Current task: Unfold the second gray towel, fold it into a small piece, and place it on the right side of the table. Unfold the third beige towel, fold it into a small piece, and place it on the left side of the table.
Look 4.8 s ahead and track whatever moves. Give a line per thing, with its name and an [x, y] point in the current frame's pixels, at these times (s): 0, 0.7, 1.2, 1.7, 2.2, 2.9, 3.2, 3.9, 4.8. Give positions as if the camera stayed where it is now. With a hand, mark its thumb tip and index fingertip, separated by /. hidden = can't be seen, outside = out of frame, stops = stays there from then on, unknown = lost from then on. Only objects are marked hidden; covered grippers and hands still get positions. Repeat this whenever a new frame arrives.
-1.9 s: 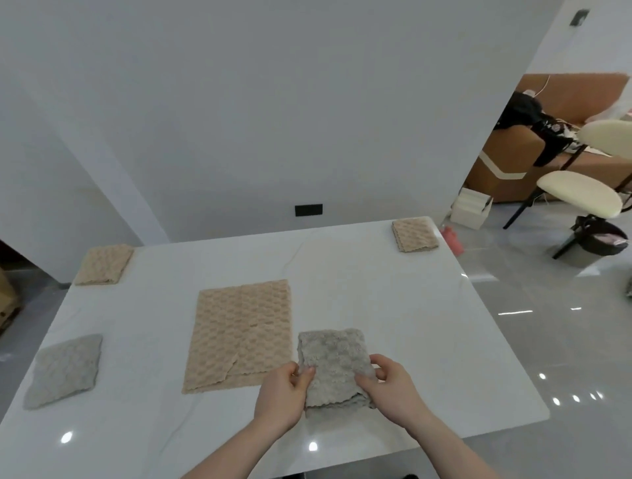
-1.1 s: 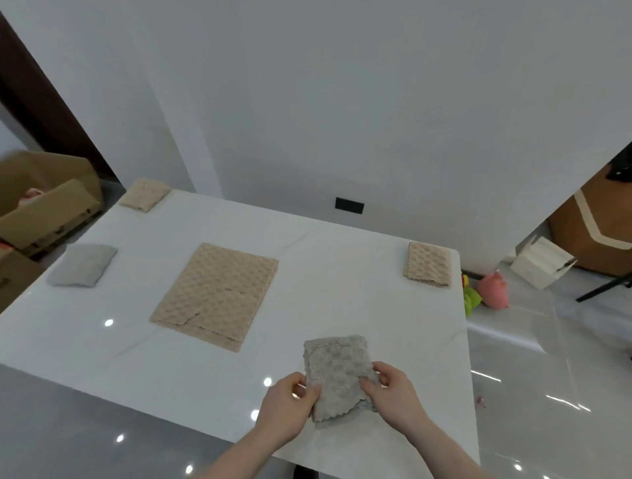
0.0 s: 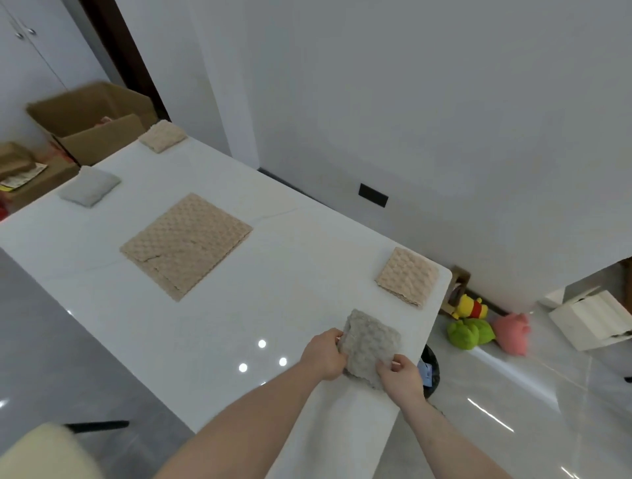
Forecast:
beige textured towel: [187, 244] [187, 244] [187, 244] [187, 244] [187, 244] [191, 244] [187, 244] [186, 242] [133, 228]
left hand: [348, 351]/[345, 340] [221, 421]/[233, 388] [178, 383]/[196, 362] [86, 359]/[101, 336] [100, 267]/[118, 253] [140, 258]/[149, 250] [137, 259]/[147, 251] [126, 250]/[139, 247] [25, 192]/[32, 188]
right hand: [376, 363]/[384, 361] [339, 403]/[358, 376] [223, 405]/[243, 377] [165, 384]/[185, 356] [148, 307]/[167, 288] [171, 288]/[180, 275] [173, 285]/[174, 280] [181, 285]/[174, 284] [108, 247]/[101, 239]

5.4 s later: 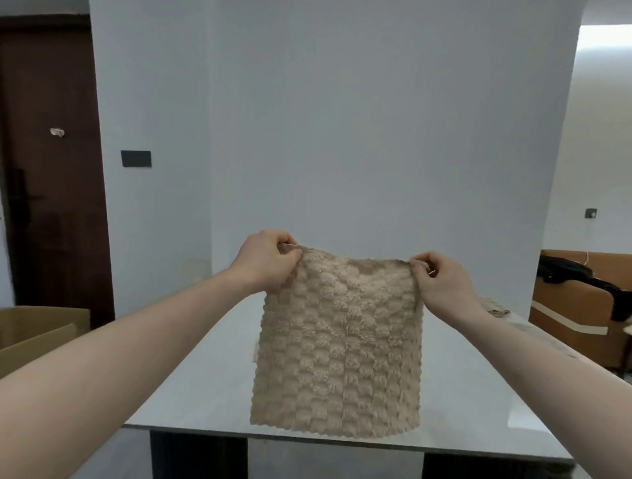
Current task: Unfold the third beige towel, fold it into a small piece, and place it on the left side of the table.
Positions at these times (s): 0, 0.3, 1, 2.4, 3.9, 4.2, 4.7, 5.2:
beige textured towel: [339, 344] [348, 371] [352, 363] [367, 390] [340, 382] [333, 382] [331, 382] [327, 381]
left hand: [296, 246]/[299, 252] [310, 285]/[304, 290] [309, 302]/[311, 308] [371, 389]/[361, 362] [303, 364]/[304, 362] [301, 363]/[305, 363] [324, 367]/[316, 369] [318, 367]/[324, 352]
right hand: [413, 259]/[408, 267] [415, 290]/[423, 318] [402, 304]/[401, 316] [393, 376]/[410, 364] [353, 324]/[365, 315] [338, 348]/[337, 334] [346, 374]/[341, 352] [336, 380]/[338, 356]

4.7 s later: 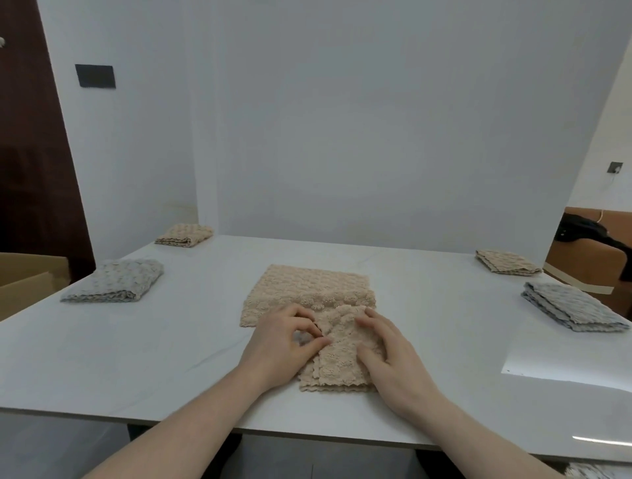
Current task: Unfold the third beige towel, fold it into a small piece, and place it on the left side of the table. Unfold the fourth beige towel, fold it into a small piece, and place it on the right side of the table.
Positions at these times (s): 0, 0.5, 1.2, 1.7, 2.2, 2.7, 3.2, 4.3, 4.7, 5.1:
beige textured towel: [339, 354] [334, 352] [329, 352] [336, 359] [354, 351] [335, 346] [220, 317] [160, 342] stops
beige textured towel: [310, 289] [310, 289] [310, 289] [310, 289] [310, 289] [310, 289] [310, 289] [310, 289] [314, 290] [348, 259]
left hand: [331, 337]/[320, 338] [324, 337]/[331, 318] [318, 333]/[306, 316] [318, 341]/[314, 329] [331, 306]/[339, 296] [318, 277]/[310, 284] [187, 272]/[189, 272] [234, 298]/[258, 298] [263, 307]/[277, 304] [360, 237]/[372, 229]
right hand: [360, 347]/[354, 318] [347, 354]/[349, 322] [353, 353]/[358, 322] [349, 354]/[355, 316] [374, 324]/[389, 312] [371, 308]/[369, 317] [245, 275]/[247, 281] [315, 326]/[338, 329] [393, 330]/[398, 327] [429, 283]/[423, 271]

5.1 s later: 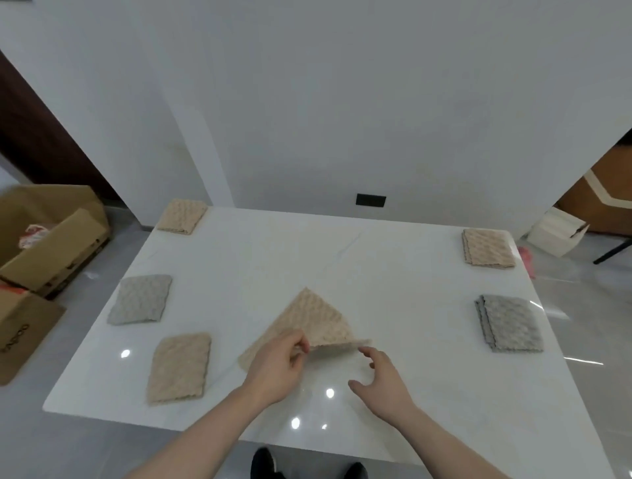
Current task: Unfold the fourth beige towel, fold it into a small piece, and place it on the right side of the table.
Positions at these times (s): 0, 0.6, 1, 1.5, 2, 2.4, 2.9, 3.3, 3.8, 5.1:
beige textured towel: [306, 324] [299, 400] [309, 374] [315, 357] [305, 330] [319, 289] [311, 369] [312, 373] [315, 356] [322, 327]
left hand: [300, 354]/[308, 354] [299, 363]/[308, 363] [287, 339]/[289, 346] [278, 353]/[273, 366] [247, 331]/[238, 343] [230, 313]/[229, 323] [250, 428]/[246, 426] [253, 431]/[236, 441] [256, 394]/[250, 405] [260, 345]/[260, 333]
right hand: [351, 382]/[360, 349] [336, 403]/[334, 367] [321, 368]/[330, 382] [323, 381]/[317, 383] [341, 363]/[350, 383] [373, 346]/[354, 339] [348, 434]/[354, 444] [353, 455]/[351, 462] [356, 418]/[353, 417] [358, 352]/[364, 340]

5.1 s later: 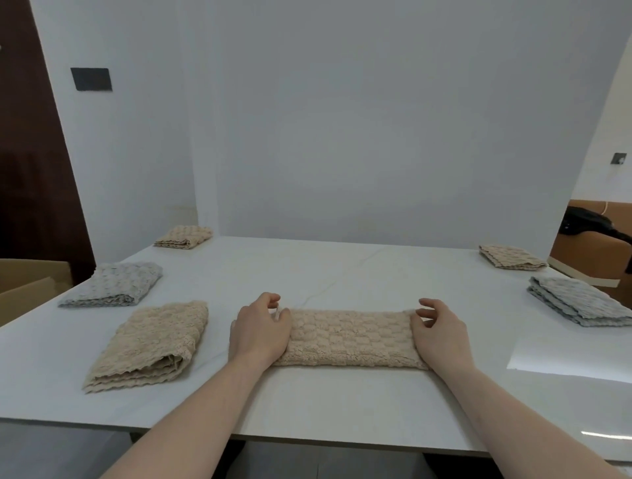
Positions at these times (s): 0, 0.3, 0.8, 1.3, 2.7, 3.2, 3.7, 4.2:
beige textured towel: [351, 339] [346, 339] [349, 333] [353, 335] [322, 332] [316, 338] [315, 338] [315, 349]
left hand: [282, 306]/[281, 298] [281, 317]/[277, 297] [282, 312]/[280, 302] [286, 316]/[283, 305] [304, 317]/[293, 325] [294, 326]/[295, 321] [292, 322]/[286, 315] [292, 331]/[290, 310]
right hand: [416, 314]/[420, 301] [408, 318]/[415, 312] [415, 309]/[417, 315] [405, 300]/[414, 288] [348, 325]/[346, 313] [335, 334]/[335, 317] [336, 333]/[345, 305] [336, 342]/[335, 313]

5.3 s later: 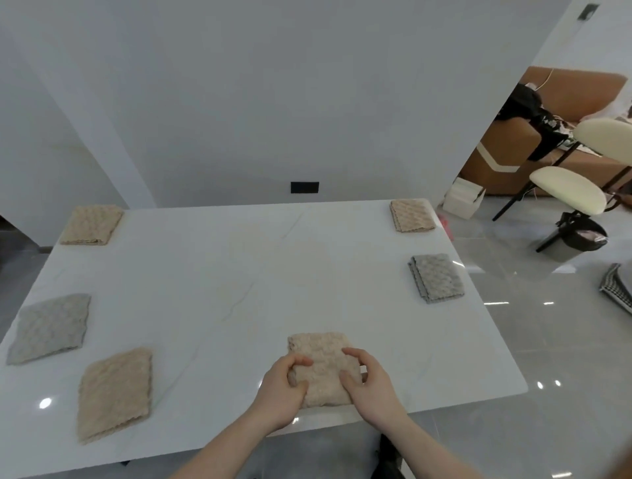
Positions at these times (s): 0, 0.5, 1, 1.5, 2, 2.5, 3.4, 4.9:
gray textured towel: [436, 278] [436, 278] [436, 278] [436, 278] [442, 273] [437, 278] [438, 271] [447, 266]
beige textured towel: [323, 368] [381, 346] [390, 359] [384, 360] stops
left hand: [302, 385]/[312, 365] [375, 362]/[373, 336] [387, 370]/[384, 355] [428, 301]/[417, 289] [447, 283]/[448, 277] [439, 295]/[416, 286] [440, 281]/[429, 266] [417, 219]/[400, 216]
right hand: [342, 375]/[340, 352] [406, 358]/[395, 332] [421, 377]/[405, 348] [467, 300]/[454, 282] [472, 294]/[452, 279] [463, 272]/[447, 256] [455, 276]/[440, 257] [439, 222]/[432, 198]

